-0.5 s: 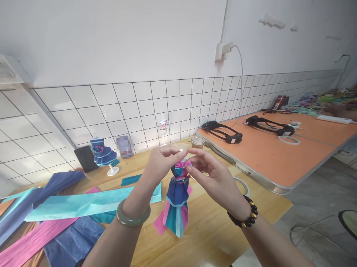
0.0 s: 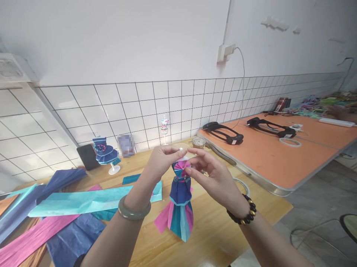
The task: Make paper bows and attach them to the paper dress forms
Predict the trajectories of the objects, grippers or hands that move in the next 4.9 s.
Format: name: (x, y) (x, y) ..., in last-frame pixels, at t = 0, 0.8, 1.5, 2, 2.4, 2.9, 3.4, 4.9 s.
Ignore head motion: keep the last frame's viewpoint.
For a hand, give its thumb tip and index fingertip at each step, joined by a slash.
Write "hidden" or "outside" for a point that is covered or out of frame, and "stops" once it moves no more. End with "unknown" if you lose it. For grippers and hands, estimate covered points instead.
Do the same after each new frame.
dress form with long striped paper gown: (181, 195) (181, 194) (180, 190) (182, 188) (181, 188) (183, 191) (185, 194) (185, 193)
right hand: (189, 168)/(187, 150) (189, 163)/(189, 148) (193, 166)/(193, 152) (189, 164)/(188, 148) (191, 164)/(191, 148) (193, 165)/(195, 148) (195, 170)/(187, 166) (194, 175)/(184, 167)

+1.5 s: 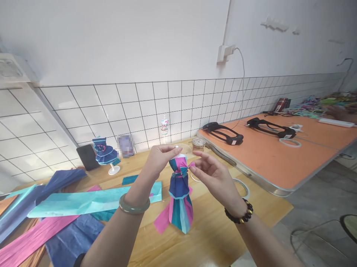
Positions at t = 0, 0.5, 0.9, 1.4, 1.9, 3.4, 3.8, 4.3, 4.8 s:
dress form with long striped paper gown: (180, 191) (182, 189) (181, 189) (183, 192) (185, 194) (185, 194) (185, 195) (175, 181) (168, 171)
small pink and teal paper bow: (186, 165) (185, 164) (186, 164) (187, 165) (186, 165) (185, 166) (184, 166) (176, 156) (168, 152)
left hand: (182, 148)/(182, 154) (187, 150)/(189, 157) (190, 152)/(190, 159) (192, 153)/(191, 160) (191, 153)/(190, 161) (189, 152)/(188, 161) (187, 153)/(187, 160) (177, 143)/(177, 150) (168, 143)/(171, 146)
right hand: (193, 166)/(193, 153) (189, 164)/(188, 148) (191, 165)/(191, 148) (193, 165)/(195, 148) (195, 171)/(187, 167) (193, 176)/(184, 168) (193, 177)/(183, 167) (187, 167)/(175, 157) (177, 160)/(167, 153)

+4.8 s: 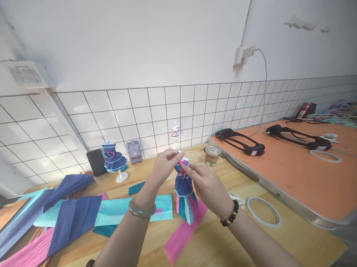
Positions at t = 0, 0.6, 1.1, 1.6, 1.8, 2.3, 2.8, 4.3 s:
dress form with long striped paper gown: (184, 189) (187, 191) (188, 193) (189, 193) (190, 194) stops
small pink and teal paper bow: (184, 165) (188, 167) (189, 169) (191, 171) (192, 172) (193, 173) (193, 173) (194, 177)
left hand: (184, 155)/(186, 158) (186, 168)/(187, 151) (187, 170)/(189, 152) (188, 171)/(189, 151) (188, 172)/(189, 152) (190, 176)/(187, 154) (192, 181)/(188, 155) (191, 179)/(188, 156)
right hand: (194, 175)/(181, 166) (198, 180)/(186, 167) (201, 182)/(188, 169) (204, 185)/(195, 166) (204, 186)/(197, 165) (201, 184)/(202, 162) (202, 181)/(205, 161) (195, 181)/(203, 160)

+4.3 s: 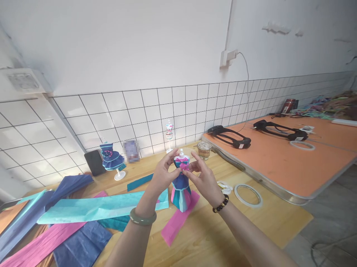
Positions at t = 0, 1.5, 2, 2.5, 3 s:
dress form with long striped paper gown: (181, 182) (181, 182) (181, 183) (176, 175) (171, 162)
small pink and teal paper bow: (185, 166) (183, 165) (183, 164) (180, 158) (175, 150)
left hand: (182, 168)/(179, 149) (182, 170)/(178, 148) (173, 174)/(166, 152) (149, 172)/(144, 165) (142, 170)/(140, 165)
right hand: (186, 170)/(192, 152) (194, 170)/(193, 158) (185, 153)/(180, 149) (178, 144)/(177, 148) (175, 139)/(174, 140)

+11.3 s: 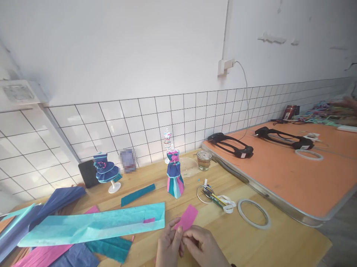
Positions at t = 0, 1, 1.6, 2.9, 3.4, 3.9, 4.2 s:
tiny decorative bead: hidden hidden hidden (193, 168) (203, 153) (192, 156) (191, 157)
left hand: (182, 225)/(182, 221) (171, 219)/(180, 221) (172, 219)/(178, 221) (172, 219)/(176, 220) (168, 195)/(160, 190) (176, 162)/(163, 151) (176, 155)/(166, 146)
right hand: (182, 234)/(185, 254) (190, 175)/(190, 172) (191, 176)/(191, 173) (193, 170)/(192, 167) (204, 152)/(206, 151) (194, 155)/(197, 151) (192, 155)/(194, 152)

